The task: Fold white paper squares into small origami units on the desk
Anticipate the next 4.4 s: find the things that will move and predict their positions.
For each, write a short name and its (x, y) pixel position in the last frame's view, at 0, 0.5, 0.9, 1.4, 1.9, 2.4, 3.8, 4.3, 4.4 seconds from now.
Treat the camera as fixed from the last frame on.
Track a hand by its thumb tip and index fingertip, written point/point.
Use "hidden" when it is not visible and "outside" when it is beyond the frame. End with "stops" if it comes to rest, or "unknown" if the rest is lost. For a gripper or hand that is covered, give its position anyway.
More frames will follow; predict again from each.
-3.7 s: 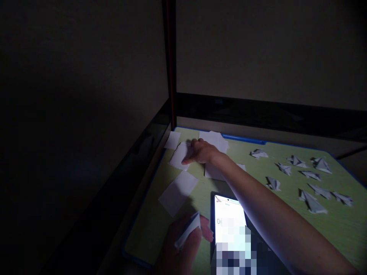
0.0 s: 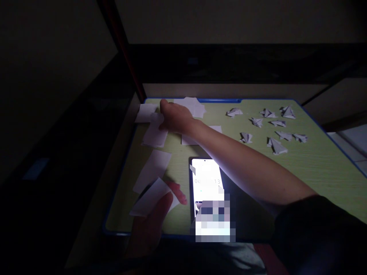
white paper sheet: (155, 131) (157, 75) (154, 135) (154, 135) (154, 134) (154, 132) (149, 99) (153, 136) (153, 137)
right hand: (162, 126)/(161, 108) (170, 68)/(173, 62) (161, 126)/(161, 122) (160, 137)/(165, 114) (160, 137)/(164, 117) (163, 130)/(161, 113) (167, 93)/(177, 87) (163, 131)/(165, 124) (165, 132)/(165, 125)

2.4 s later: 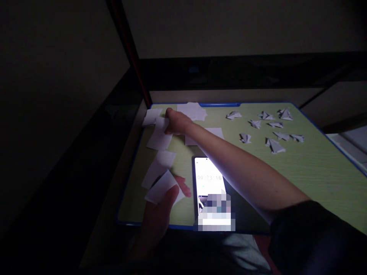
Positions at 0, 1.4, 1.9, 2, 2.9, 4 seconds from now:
white paper sheet: (161, 134) (159, 104) (159, 137) stops
right hand: (168, 132)/(166, 117) (173, 99)/(182, 94) (169, 133)/(170, 126) (170, 134)/(170, 128) (171, 131)/(169, 125) (169, 130)/(169, 126)

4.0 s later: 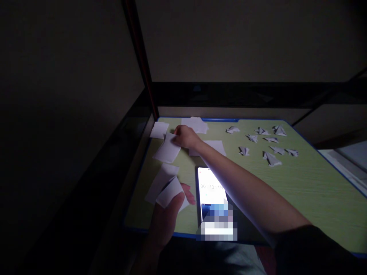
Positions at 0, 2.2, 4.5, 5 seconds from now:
stack of white paper squares: (171, 192) (171, 188) (287, 186) (272, 173)
right hand: (175, 141)/(174, 137) (166, 148)/(170, 143) (267, 185)/(280, 173) (283, 174)/(279, 162)

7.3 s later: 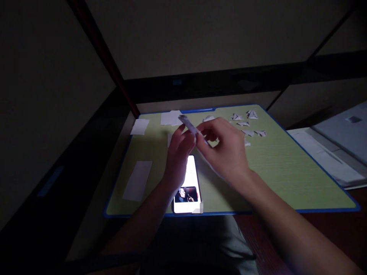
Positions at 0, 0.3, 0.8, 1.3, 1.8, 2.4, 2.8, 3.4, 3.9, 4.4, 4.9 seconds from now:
stack of white paper squares: (189, 127) (176, 132) (182, 147) (185, 148) (186, 149) (184, 147) (184, 147) (187, 137) (189, 137) (190, 139) (191, 133)
right hand: (201, 137)/(198, 137) (178, 151)/(176, 145) (189, 131)/(190, 128) (188, 133)/(190, 136) (191, 137)/(190, 131) (186, 172)/(179, 136) (187, 168)/(181, 138) (190, 131)/(190, 134) (194, 133)/(195, 124) (194, 133)/(194, 131) (199, 127)/(198, 126)

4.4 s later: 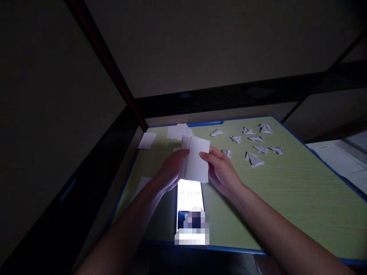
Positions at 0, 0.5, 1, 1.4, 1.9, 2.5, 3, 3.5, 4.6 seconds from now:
stack of white paper squares: (195, 159) (196, 152) (196, 154) (199, 153) (194, 151) (180, 150) (181, 155) stops
left hand: (192, 149)/(197, 152) (186, 145)/(189, 148) (189, 148)/(190, 150) (196, 149)/(198, 148) (190, 148)/(187, 146) (182, 149)/(180, 148) (178, 153)/(179, 150) (177, 152)/(179, 153) (178, 157)/(178, 156)
right hand: (199, 153)/(199, 150) (204, 147)/(204, 145) (205, 148)/(204, 144) (205, 148)/(207, 144) (204, 149)/(204, 145) (212, 145)/(213, 141) (216, 143)/(218, 140) stops

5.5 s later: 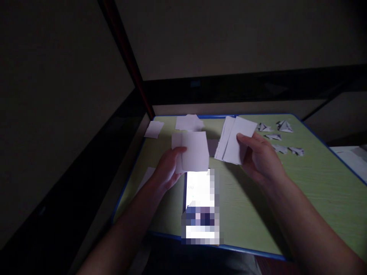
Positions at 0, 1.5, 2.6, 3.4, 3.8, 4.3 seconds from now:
stack of white paper squares: (192, 151) (213, 150) (210, 151) (249, 141) (245, 171) (246, 175)
left hand: (187, 148)/(187, 147) (200, 143)/(206, 146) (214, 156)/(213, 146) (242, 161)/(249, 153) (260, 180)/(259, 162) (269, 185)/(258, 166)
right hand: (237, 135)/(238, 130) (219, 143)/(223, 141) (213, 146)/(223, 129) (232, 138)/(239, 138) (244, 133)/(256, 153) (248, 131)/(255, 155)

